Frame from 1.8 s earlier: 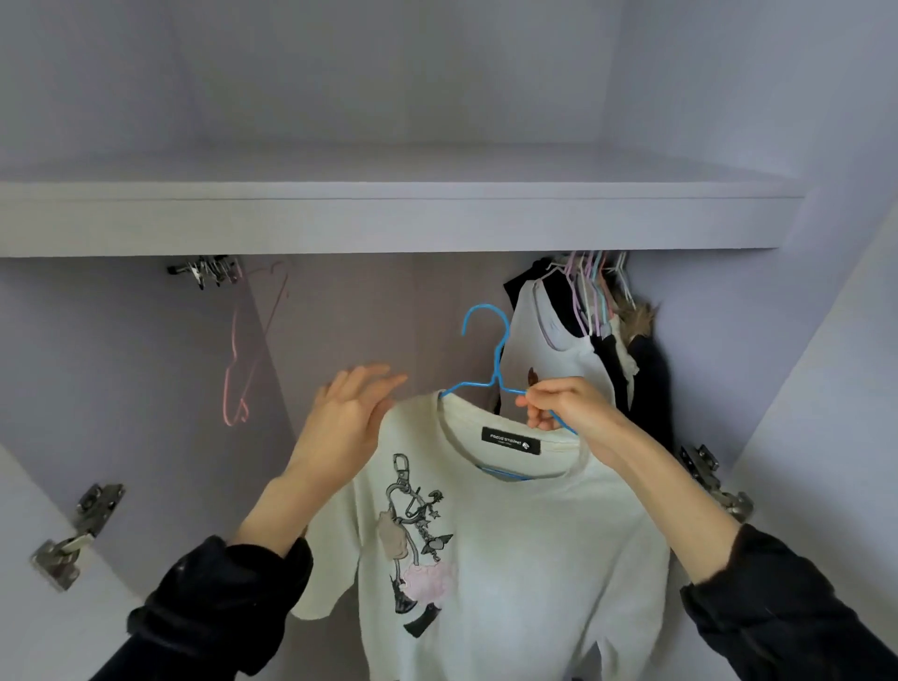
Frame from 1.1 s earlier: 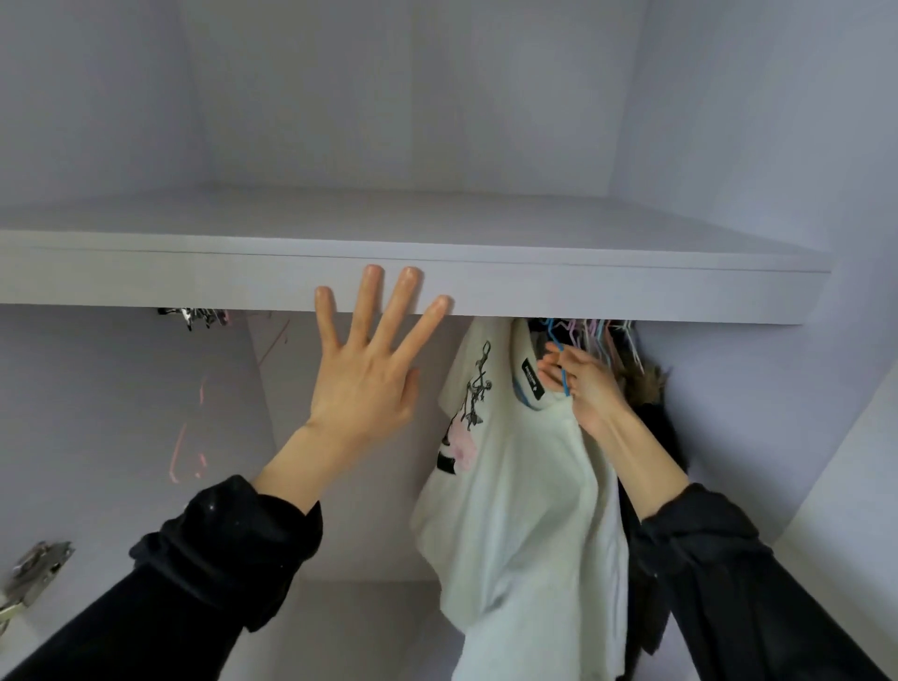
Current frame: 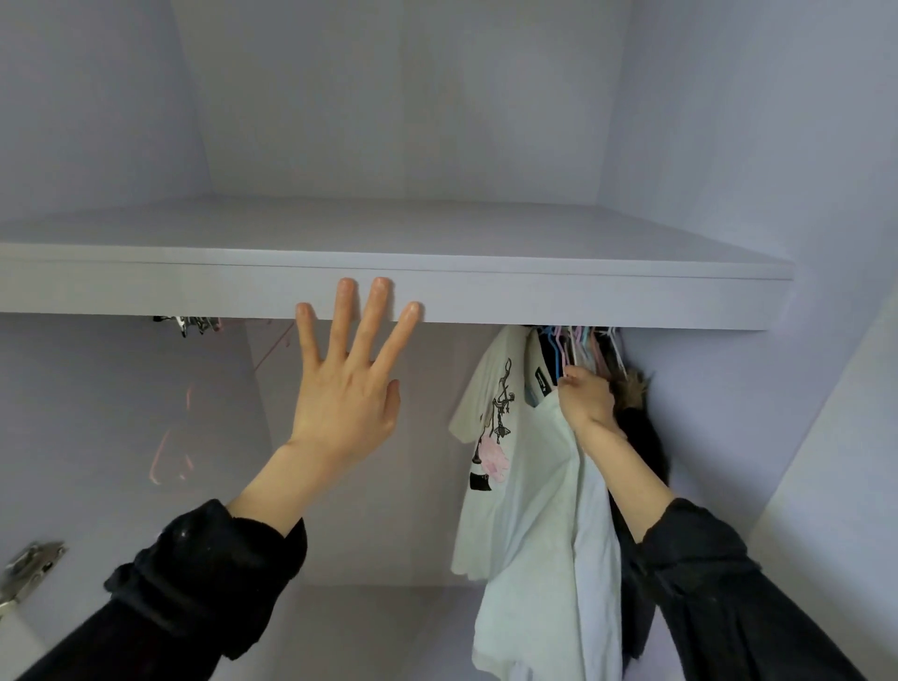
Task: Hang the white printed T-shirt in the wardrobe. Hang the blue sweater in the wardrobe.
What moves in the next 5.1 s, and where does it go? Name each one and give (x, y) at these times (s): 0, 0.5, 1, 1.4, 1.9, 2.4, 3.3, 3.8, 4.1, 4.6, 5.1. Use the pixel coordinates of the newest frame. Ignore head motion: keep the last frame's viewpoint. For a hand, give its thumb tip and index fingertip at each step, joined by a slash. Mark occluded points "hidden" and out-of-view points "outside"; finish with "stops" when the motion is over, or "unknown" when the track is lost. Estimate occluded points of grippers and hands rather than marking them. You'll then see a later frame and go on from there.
white printed T-shirt: (526, 498) (562, 462) stops
left hand: (383, 384)/(407, 298) (548, 587)/(570, 544) unknown
right hand: (571, 387)/(555, 391) (673, 630)/(655, 588) unknown

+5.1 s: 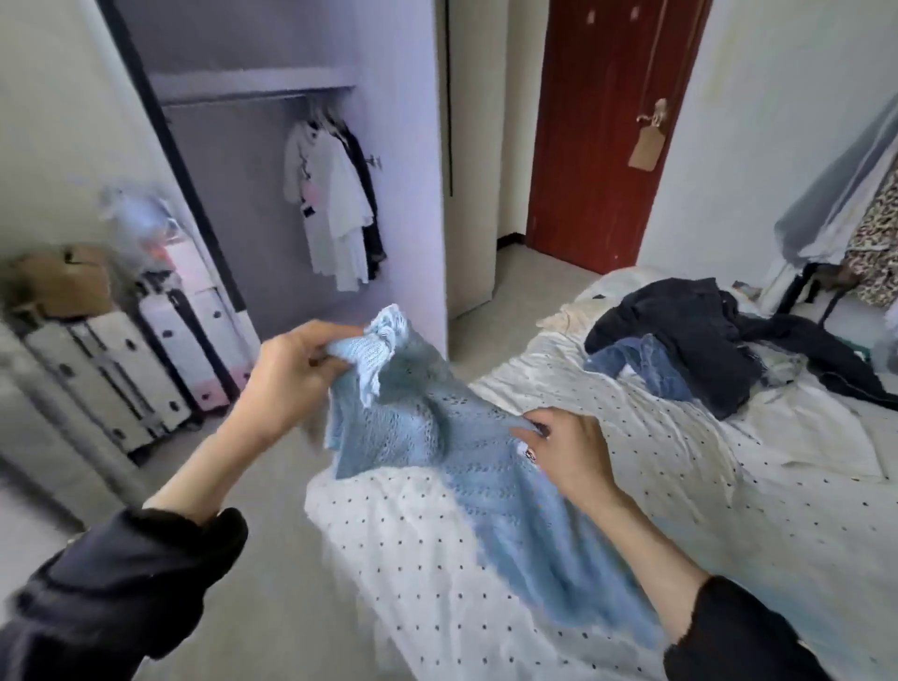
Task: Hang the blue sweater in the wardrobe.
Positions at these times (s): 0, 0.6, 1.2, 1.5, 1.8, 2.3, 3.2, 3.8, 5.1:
light blue knit sweater: (477, 463) (246, 327) (248, 284) (243, 250) (262, 234) (298, 191) (274, 173) (262, 158) (279, 168)
left hand: (346, 362)/(365, 336) (65, 319)/(81, 290) (146, 253)/(154, 245) (192, 231)/(204, 228) (233, 215)/(240, 206) (268, 155)/(271, 154) (273, 174)/(270, 182) (260, 143)/(263, 140) (250, 164)/(250, 165)
right hand: (514, 425)/(530, 441) (255, 273)/(257, 273) (223, 195)/(231, 200) (244, 158)/(245, 156) (263, 159)/(263, 163) (306, 157)/(314, 156) (266, 135)/(273, 138) (267, 152)/(258, 147) (289, 151)/(289, 146)

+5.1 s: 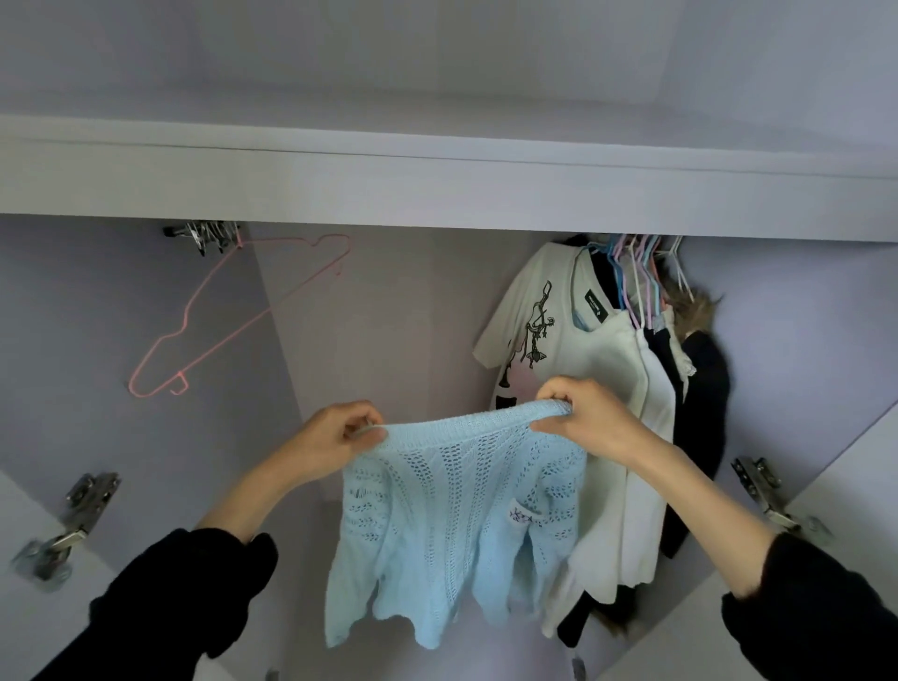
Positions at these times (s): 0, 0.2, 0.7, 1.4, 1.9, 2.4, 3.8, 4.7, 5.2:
light blue knit sweater: (452, 506) (460, 520) (475, 522) (413, 541) (382, 544) (358, 533) (159, 621) (298, 579) (275, 594)
pink wire hanger: (232, 302) (232, 302) (232, 302) (232, 302) (232, 302) (232, 302) (297, 299) (423, 468) (427, 470)
left hand: (386, 431)/(382, 438) (388, 475)/(362, 494) (376, 497)/(379, 514) (362, 388)/(369, 397) (299, 444)/(306, 440) (226, 423)/(233, 424) (134, 472)/(147, 467) (253, 450)/(260, 457) (265, 480)/(281, 458)
right hand: (526, 426)/(532, 415) (516, 406)/(533, 397) (530, 403)/(531, 396) (476, 496)/(500, 502) (448, 487)/(465, 472) (478, 432)/(470, 428) (269, 321)/(250, 313) (446, 418)/(439, 445) (443, 421)/(444, 449)

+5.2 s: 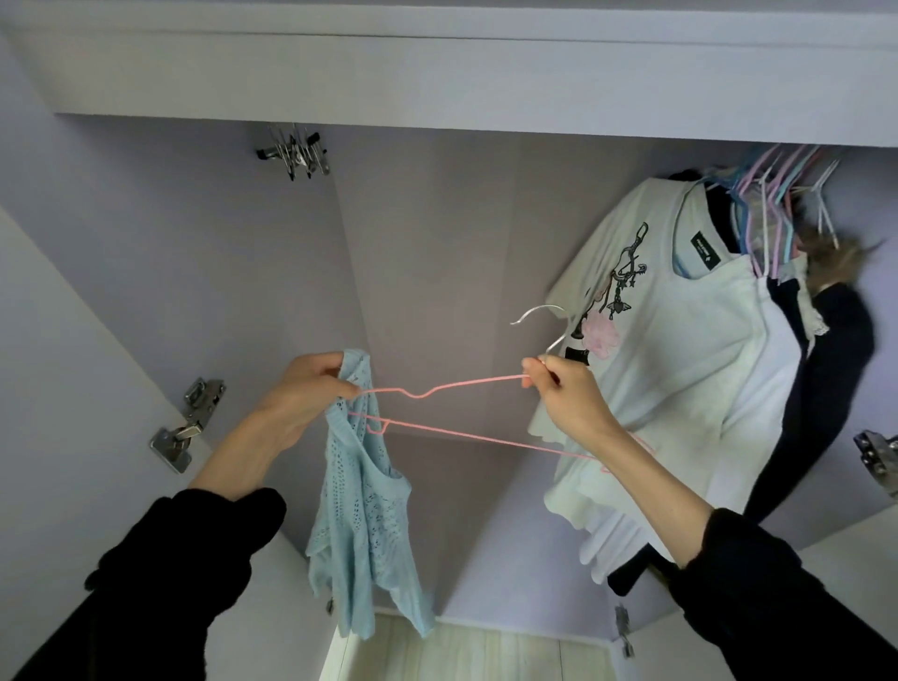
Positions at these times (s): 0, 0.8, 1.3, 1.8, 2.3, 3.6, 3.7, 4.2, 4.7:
light blue knit sweater: (362, 498) (391, 449) (404, 484) (391, 470) (356, 426) (435, 440) (434, 440) (432, 452) (437, 470)
pink wire hanger: (498, 410) (458, 393) (461, 413) (430, 387) (430, 316) (420, 340) (423, 340) (422, 342) (439, 357)
left hand: (354, 398)/(368, 380) (429, 343)/(410, 352) (410, 369)/(426, 368) (365, 343)/(383, 338) (343, 275)/(359, 270) (343, 323)/(358, 315) (348, 323)/(363, 316) (353, 323)/(368, 316) (383, 344)/(397, 339)
right hand: (527, 360)/(524, 388) (462, 332)/(471, 373) (445, 445)/(432, 435) (519, 414)/(515, 423) (471, 411)/(458, 404) (576, 326)/(572, 330) (578, 321)/(573, 325) (564, 316)/(590, 338) (523, 322)/(523, 337)

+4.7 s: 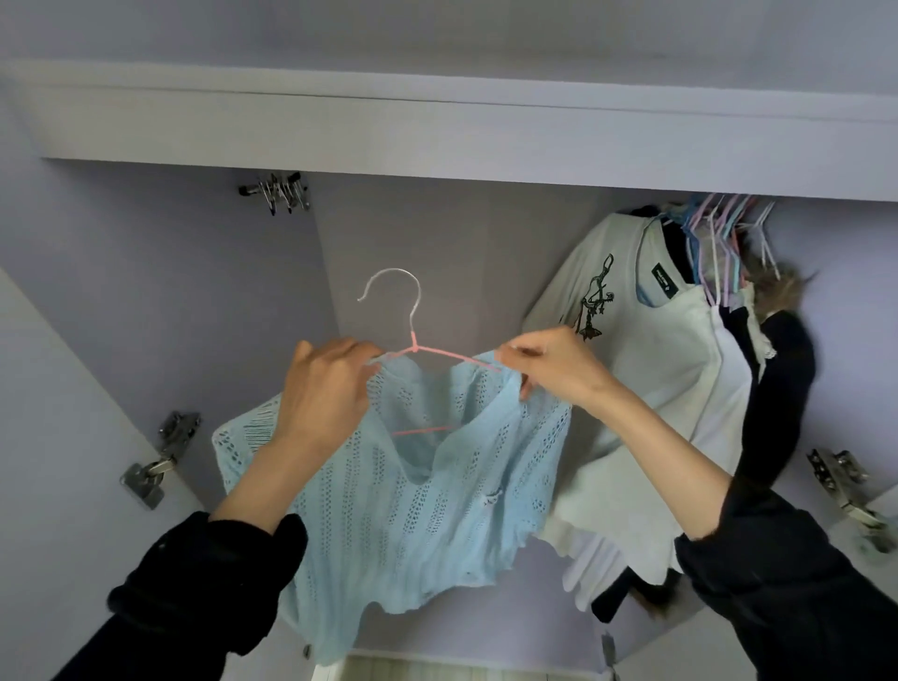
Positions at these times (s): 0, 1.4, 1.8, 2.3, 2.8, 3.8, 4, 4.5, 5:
light blue knit sweater: (414, 498) (428, 487) (423, 493) (410, 479) (408, 471) (461, 480) (465, 490) (447, 478) (424, 468)
pink wire hanger: (414, 386) (429, 370) (425, 373) (404, 386) (438, 356) (512, 373) (507, 365) (471, 359) (442, 336)
left hand: (360, 374)/(374, 368) (356, 351)/(358, 348) (344, 360)/(343, 374) (305, 388)/(324, 387) (359, 341)/(362, 337) (303, 374)/(302, 378) (340, 406)/(334, 429) (367, 364)/(368, 371) (339, 347)/(345, 345)
right hand: (495, 350)/(496, 365) (552, 376)/(547, 376) (548, 378)/(548, 381) (587, 340)/(579, 343) (523, 363)/(524, 328) (545, 343)/(537, 340) (538, 334)/(532, 334) (510, 327)/(498, 319) (559, 387)/(579, 365)

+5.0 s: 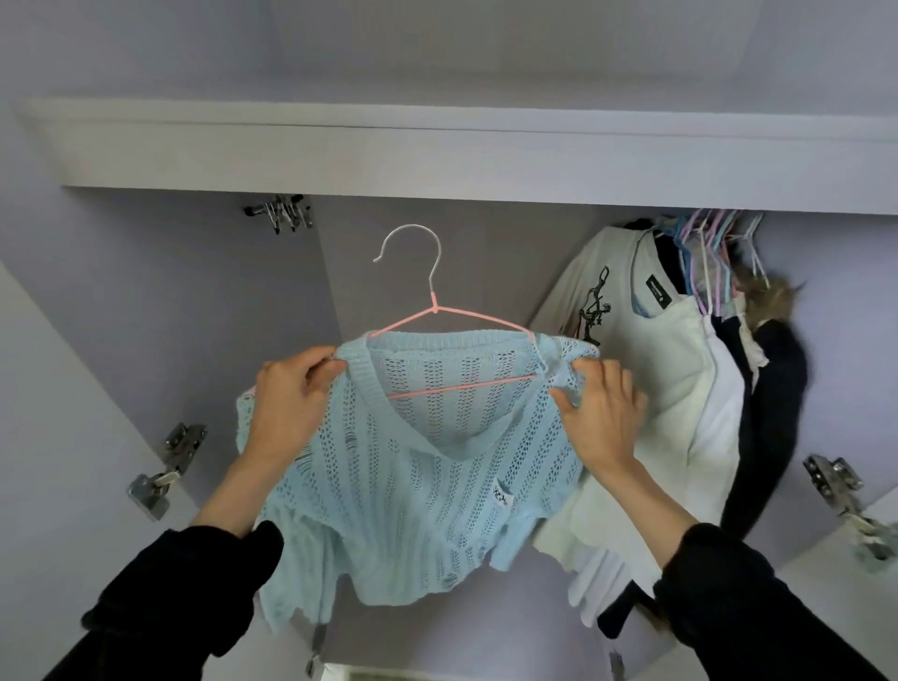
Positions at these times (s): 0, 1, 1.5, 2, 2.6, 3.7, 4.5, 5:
light blue knit sweater: (421, 477) (436, 485) (446, 501) (518, 505) (572, 409) (615, 410) hidden hidden
pink wire hanger: (438, 348) (423, 371) (453, 377) (514, 379) (631, 295) (653, 256) hidden hidden
left hand: (338, 360)/(345, 358) (324, 380)/(331, 377) (363, 379)/(366, 385) (359, 408)/(368, 389) (459, 266)/(520, 185) (549, 390)/(579, 335) unknown
right hand: (555, 397)/(574, 375) (563, 362)/(566, 378) (510, 359)/(503, 371) (570, 362)/(561, 369) (654, 313)/(642, 305) (689, 373)/(682, 356) unknown

